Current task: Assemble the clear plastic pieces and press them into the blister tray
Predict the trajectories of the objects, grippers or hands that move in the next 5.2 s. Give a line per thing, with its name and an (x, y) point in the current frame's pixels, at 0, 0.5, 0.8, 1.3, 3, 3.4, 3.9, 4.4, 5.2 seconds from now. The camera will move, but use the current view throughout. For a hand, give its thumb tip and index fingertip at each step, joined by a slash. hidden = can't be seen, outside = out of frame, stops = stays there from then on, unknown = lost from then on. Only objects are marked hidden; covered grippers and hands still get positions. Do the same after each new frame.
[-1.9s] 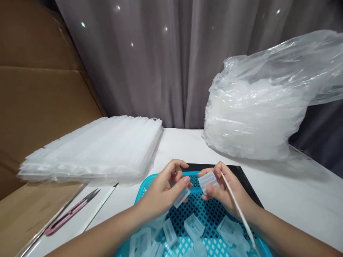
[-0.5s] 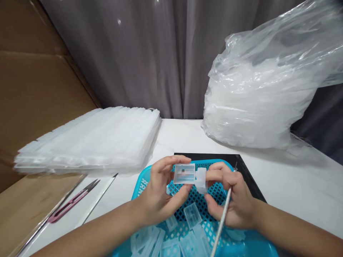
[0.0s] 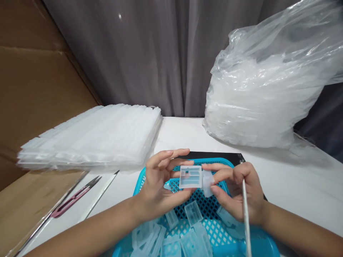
white-handled craft knife: (247, 214) (235, 212) (242, 215) (251, 225) (232, 234) (242, 224) (233, 192) (243, 200) (230, 207)
clear plastic piece: (190, 176) (190, 174) (189, 176) (190, 187) hidden hidden hidden hidden hidden
clear plastic piece: (208, 183) (210, 169) (213, 171) (213, 184) hidden hidden hidden hidden hidden
clear plastic piece: (193, 213) (193, 213) (193, 213) (193, 213) (189, 216) (194, 182) (194, 177) (197, 182) (198, 185)
clear plastic piece: hidden hidden hidden hidden (216, 233) (213, 209) (214, 175) (217, 180) (216, 182)
left hand: (192, 190)/(174, 157) (193, 188)/(174, 157) (192, 186)/(176, 158) (193, 198)/(182, 166) (180, 231)/(194, 213) (190, 191)/(196, 176) (196, 188)/(189, 160) (197, 193)/(193, 163) (199, 200)/(195, 164)
right hand: (215, 187)/(234, 185) (216, 181)/(239, 183) (218, 180)/(246, 195) (217, 197)/(244, 219) (226, 251)/(220, 225) (224, 204)/(225, 201) (211, 168)/(222, 163) (208, 173)/(219, 168) (202, 180)/(220, 170)

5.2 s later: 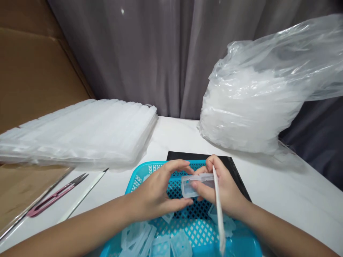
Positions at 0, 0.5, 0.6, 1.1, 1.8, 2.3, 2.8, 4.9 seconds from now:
white-handled craft knife: (219, 207) outside hidden (240, 234) (226, 221) (225, 208) (214, 218) (232, 247)
clear plastic piece: (168, 216) (166, 214) (166, 214) (165, 212) (187, 185) (174, 172) (171, 182) hidden
clear plastic piece: hidden (215, 210) (215, 210) (216, 210) (204, 198) (205, 168) (197, 181) hidden
left hand: (190, 201)/(188, 166) (186, 209)/(185, 209) (185, 216)/(184, 213) (160, 225)/(165, 217) (183, 189)/(188, 193) (184, 184)/(174, 175) (189, 205)/(170, 171) unknown

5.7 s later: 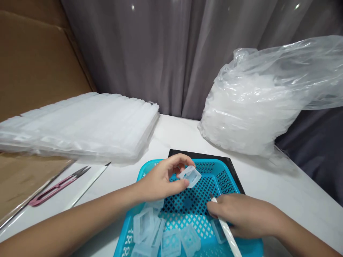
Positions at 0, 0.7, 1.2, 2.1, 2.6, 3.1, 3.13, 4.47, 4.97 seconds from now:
white-handled craft knife: (226, 228) (228, 202) (233, 200) (217, 193) (210, 210) (225, 203) (225, 203) outside (263, 194)
clear plastic piece: (190, 176) (190, 177) (190, 176) (184, 171) (187, 183) (184, 178) (184, 178) outside hidden
clear plastic piece: (219, 230) (211, 177) (208, 169) (208, 175) (202, 189) (201, 181) (201, 182) outside hidden
left hand: (189, 182)/(194, 167) (198, 176)/(197, 164) (199, 173)/(196, 163) (195, 176)/(189, 161) (198, 193)/(195, 164) (198, 178)/(189, 156) (198, 179)/(189, 156) (191, 176)/(191, 158) (164, 204)/(171, 189)
right hand: (227, 223)/(221, 222) (212, 170)/(224, 175) (211, 176)/(217, 168) (203, 178)/(203, 161) (200, 192)/(212, 182) (205, 186)/(218, 178) (205, 186)/(219, 177) outside (218, 174)/(225, 174)

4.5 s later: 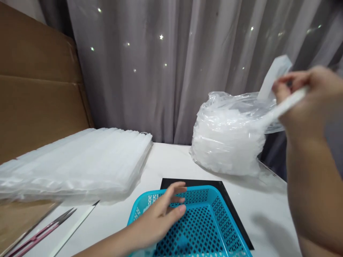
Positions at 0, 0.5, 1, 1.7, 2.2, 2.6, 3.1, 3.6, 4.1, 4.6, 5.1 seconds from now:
white-handled craft knife: (282, 107) (239, 211) outside (209, 226) (207, 222) (208, 218) (224, 225) (231, 218) (232, 220) (227, 194) (223, 200)
clear plastic piece: hidden (160, 224) (161, 234) (179, 200) (172, 196) (175, 199) (178, 197) (177, 197) (177, 198) (175, 208) (174, 200)
clear plastic piece: hidden hidden outside (196, 199) (197, 195) (195, 190) (194, 199) (193, 201) (193, 200) (192, 210) (188, 211)
left hand: (184, 204)/(185, 186) (159, 244)/(167, 224) (168, 237)/(170, 235) (189, 205)/(187, 194) (179, 188)/(182, 185) (185, 204)/(182, 189) (184, 204)/(175, 177) (186, 213)/(173, 178) (186, 219)/(177, 179) (189, 226)/(182, 183) (185, 203)/(179, 177)
right hand: (272, 87)/(282, 97) (204, 198)/(211, 197) outside (195, 207)/(203, 211) (193, 204)/(207, 197) (193, 204)/(207, 193) (200, 205)/(207, 197) (202, 198)/(210, 194) (201, 197)/(209, 194) (216, 179)/(204, 182) (199, 201)/(196, 200)

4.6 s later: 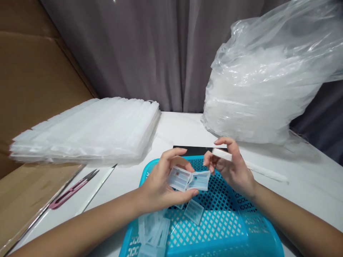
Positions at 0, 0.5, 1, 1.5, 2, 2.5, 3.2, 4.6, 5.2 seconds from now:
white-handled craft knife: (248, 165) (241, 172) (231, 160) (228, 161) (227, 162) (232, 170) (235, 173) (226, 163) (225, 163)
clear plastic piece: (180, 178) (178, 170) (177, 173) (181, 175) (181, 175) (182, 174) (182, 175) (185, 186) (188, 188)
clear plastic piece: (199, 181) (195, 181) (190, 185) (192, 188) (192, 188) (192, 187) (194, 188) (197, 205) (200, 203)
left hand: (197, 194)/(187, 152) (192, 173)/(183, 145) (186, 174)/(180, 148) (190, 179)/(187, 150) (189, 178)/(187, 150) (188, 177)/(187, 149) (190, 180)/(187, 151) (191, 197)/(192, 151) (194, 196)/(195, 149)
right hand: (233, 147)/(215, 150) (209, 171)/(204, 170) (198, 167)/(207, 168) (196, 173)/(207, 173) (195, 173)/(207, 174) (196, 175)/(203, 177) (199, 173)/(203, 177) (193, 170)/(204, 172) (192, 172)/(203, 174)

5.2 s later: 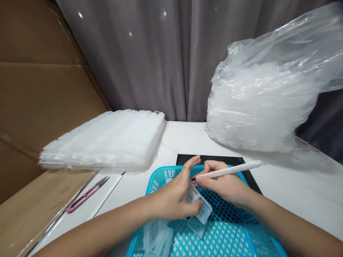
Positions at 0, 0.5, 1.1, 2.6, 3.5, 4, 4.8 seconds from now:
white-handled craft knife: (227, 171) (237, 180) (239, 182) outside (226, 214) (245, 200) (250, 195)
clear plastic piece: (192, 194) (193, 193) (187, 189) hidden hidden hidden hidden
clear plastic piece: hidden hidden hidden (182, 204) (185, 167) (191, 175) (194, 225)
clear plastic piece: (197, 226) (197, 226) (197, 226) (197, 226) (204, 188) (212, 181) (214, 177)
left hand: (198, 203)/(198, 157) (195, 201)/(202, 160) (193, 196)/(192, 153) (181, 224)/(198, 194) (191, 172)/(193, 159) (194, 188)/(192, 168) (200, 202)/(200, 195)
right hand: (196, 179)/(206, 181) (202, 180)/(205, 181) (204, 168)/(208, 172) outside (207, 183)/(215, 182) (207, 175)/(218, 172) (210, 169)/(223, 173)

